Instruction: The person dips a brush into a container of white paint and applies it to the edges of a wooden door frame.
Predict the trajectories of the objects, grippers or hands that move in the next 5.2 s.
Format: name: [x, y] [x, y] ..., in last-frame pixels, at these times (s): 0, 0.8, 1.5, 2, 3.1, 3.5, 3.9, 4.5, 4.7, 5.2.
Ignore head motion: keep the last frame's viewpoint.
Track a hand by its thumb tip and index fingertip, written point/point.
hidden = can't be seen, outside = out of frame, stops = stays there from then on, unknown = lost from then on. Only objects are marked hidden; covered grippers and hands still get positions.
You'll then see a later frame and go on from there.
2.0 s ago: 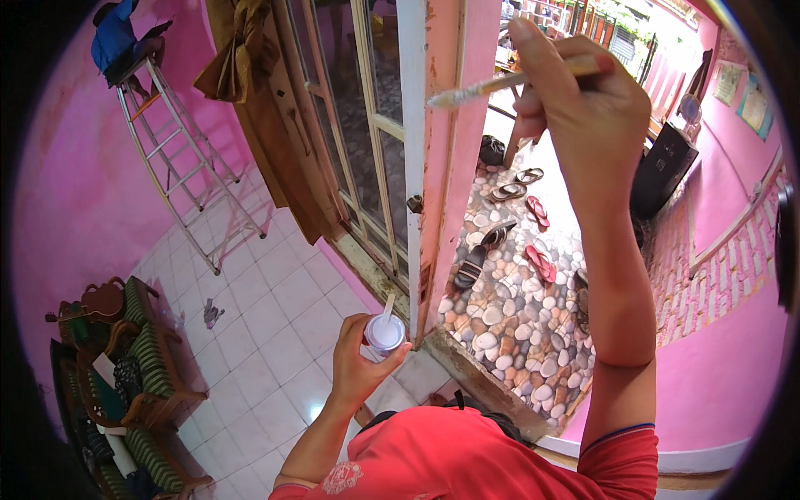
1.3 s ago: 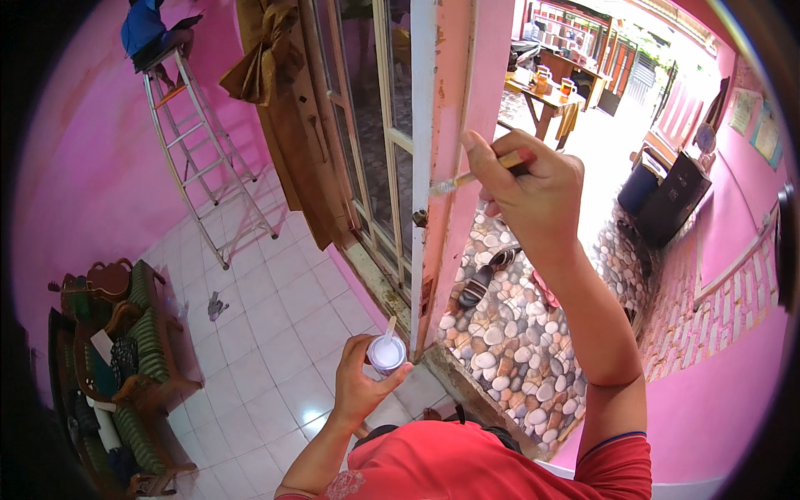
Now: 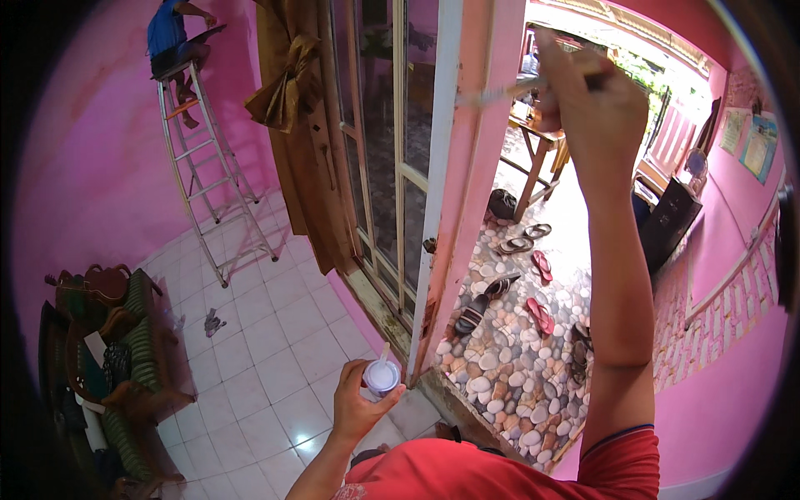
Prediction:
wooden paintbrush with red tip: [528, 86] [491, 287] [447, 336] [458, 314] [474, 302] [506, 250] [489, 255] [479, 259] [494, 218] [492, 218]
small container of white paint with stir stick: [380, 379] [405, 355] [415, 348] [411, 345] [422, 324] [416, 328] [404, 343] [395, 355] [392, 359] [389, 363]
left hand: [400, 390]/[376, 370] [427, 362]/[401, 342] [439, 358]/[411, 334] [435, 356]/[406, 329] [445, 336]/[418, 309] [440, 339]/[413, 314] [428, 353]/[402, 328] [416, 364]/[391, 343] [415, 368]/[389, 345] [413, 373]/[386, 349]
right hand: [525, 52]/[533, 90] [508, 275]/[507, 272] [456, 347]/[449, 332] [466, 301]/[467, 301] [507, 278]/[496, 290] [533, 232]/[525, 246] [501, 237]/[502, 251] [479, 247]/[489, 254] [492, 206]/[501, 218] [488, 203]/[497, 220]

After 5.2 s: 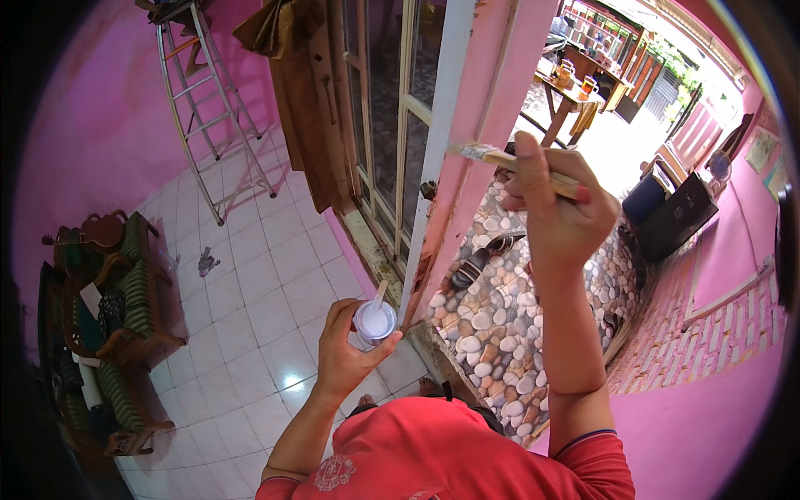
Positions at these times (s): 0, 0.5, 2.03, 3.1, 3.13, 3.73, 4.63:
wooden paintbrush with red tip: [516, 166] [527, 162] [484, 218] outside outside outside hidden
left hand: [398, 336]/[371, 306] [395, 341]/[367, 312] [392, 347]/[364, 320] [392, 344]/[366, 322] [392, 344]/[366, 322] [388, 344]/[359, 322] [386, 341]/[358, 321]
right hand: [514, 147]/[522, 171] [528, 146]/[530, 170] [480, 204]/[493, 218] outside outside unknown

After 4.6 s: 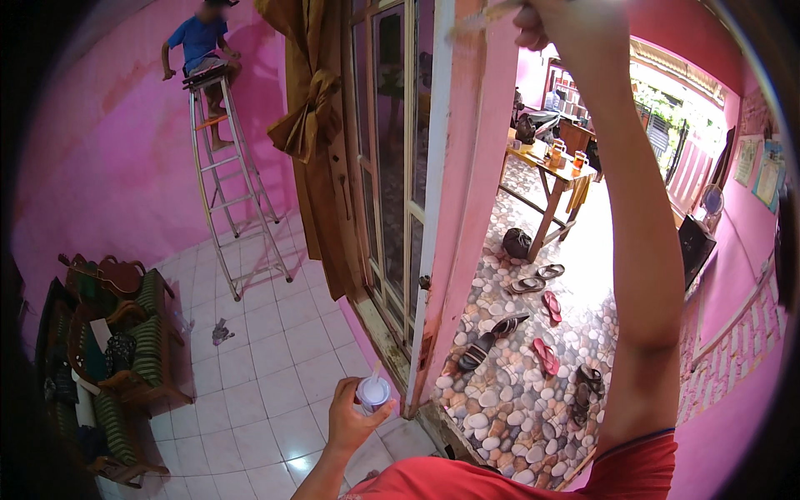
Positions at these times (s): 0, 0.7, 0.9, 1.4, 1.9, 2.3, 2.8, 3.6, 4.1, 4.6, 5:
wooden paintbrush with red tip: [500, 12] [532, 20] [516, 16] [559, 90] [470, 297] [420, 364] [405, 367] [433, 341] [443, 350] [468, 293] [547, 123]
small container of white paint with stir stick: [372, 394] [375, 392] [374, 392] [378, 389] [395, 376] [394, 381] [389, 381] [390, 377] [393, 371] [390, 370] [383, 374]
left hand: [393, 404]/[370, 387] [397, 402]/[372, 385] [397, 401]/[372, 384] [401, 398]/[376, 380] [414, 386]/[389, 368] [415, 393]/[389, 367] [411, 392]/[385, 367] [411, 389]/[384, 361] [413, 382]/[389, 357] [413, 380]/[388, 358] [406, 384]/[382, 364]
right hand: outside/[530, 11] outside/[550, 16] outside/[526, 12] [588, 59]/[578, 83] [484, 301]/[487, 293] [428, 373]/[423, 359] [411, 372]/[409, 361] [448, 323]/[444, 328] [471, 331]/[460, 338] [507, 284]/[493, 286] [575, 107]/[562, 117]

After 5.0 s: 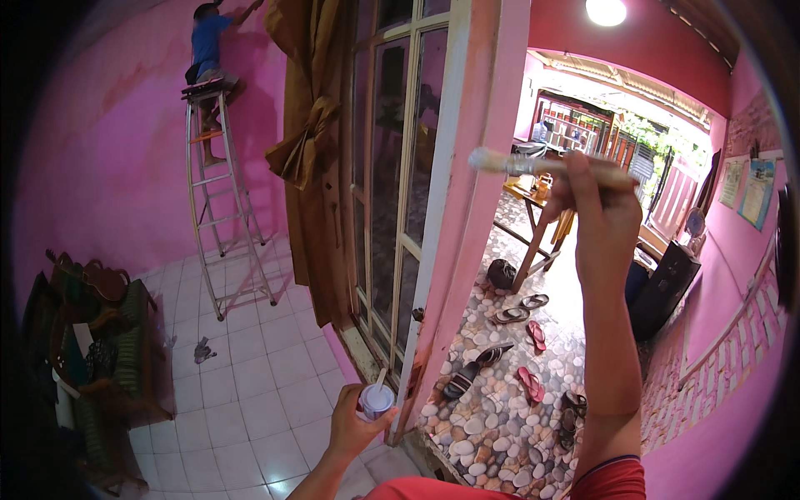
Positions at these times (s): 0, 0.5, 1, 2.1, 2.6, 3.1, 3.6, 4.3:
wooden paintbrush with red tip: [548, 167] [530, 12] [528, 26] outside outside outside outside [534, 73]
small container of white paint with stir stick: [375, 401] [362, 403] [354, 402] [345, 404] stops
left hand: [398, 412]/[374, 392] [385, 413]/[362, 395] [375, 412]/[353, 395] [367, 411]/[344, 396] [365, 411]/[343, 397] [365, 413]/[343, 399] [365, 416]/[343, 400] [367, 419]/[345, 403]
right hand: [575, 154]/[561, 162] outside/[545, 7] outside/[531, 26] outside outside outside outside [532, 65]/[529, 69]

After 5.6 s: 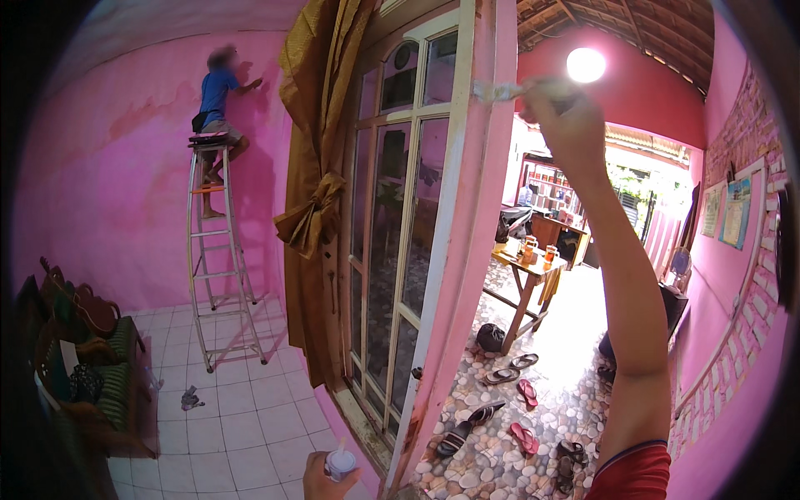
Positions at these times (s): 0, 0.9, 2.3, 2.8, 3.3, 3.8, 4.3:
wooden paintbrush with red tip: [522, 91] [519, 82] [506, 218] [495, 261] [507, 219] [513, 60] [506, 105]
right hand: [518, 84]/[517, 86] [520, 84]/[521, 76] [508, 221]/[504, 223] [499, 260]/[494, 249] [507, 221]/[505, 214] [522, 49]/[528, 61] [501, 108]/[508, 105]

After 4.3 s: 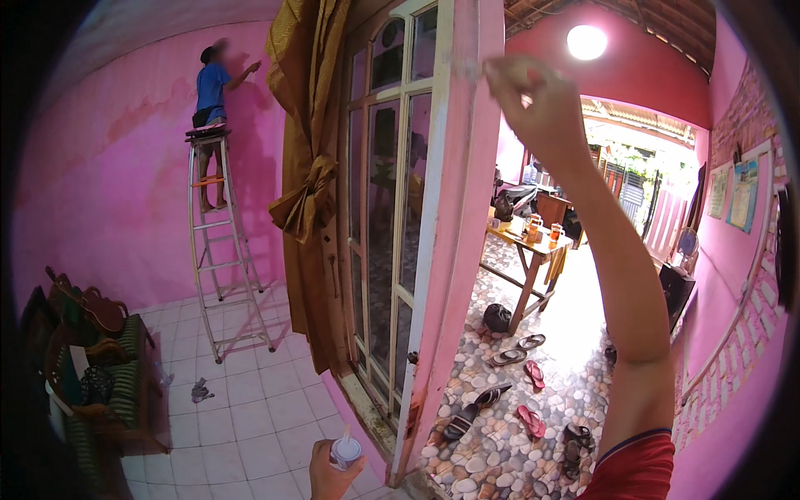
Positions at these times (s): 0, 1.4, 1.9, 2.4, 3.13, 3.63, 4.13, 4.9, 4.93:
wooden paintbrush with red tip: [492, 72] [497, 35] [508, 205] [442, 410] [433, 410] [432, 407] [432, 405] [451, 389] [450, 393]
small container of white paint with stir stick: [345, 452] [340, 454] [350, 456] [343, 465] [351, 469] [354, 472] stops
left hand: [364, 461]/[342, 444] [360, 461]/[336, 446] [370, 466]/[348, 450] [362, 473]/[340, 456] [370, 478]/[345, 458] [371, 480]/[349, 462] stops
right hand: [487, 76]/[495, 74] [495, 36]/[495, 27] [517, 179]/[514, 186] [444, 410]/[447, 408] [433, 410]/[442, 408] [432, 405]/[443, 406] [429, 405]/[440, 407] [444, 388]/[456, 389] [443, 389]/[454, 391]

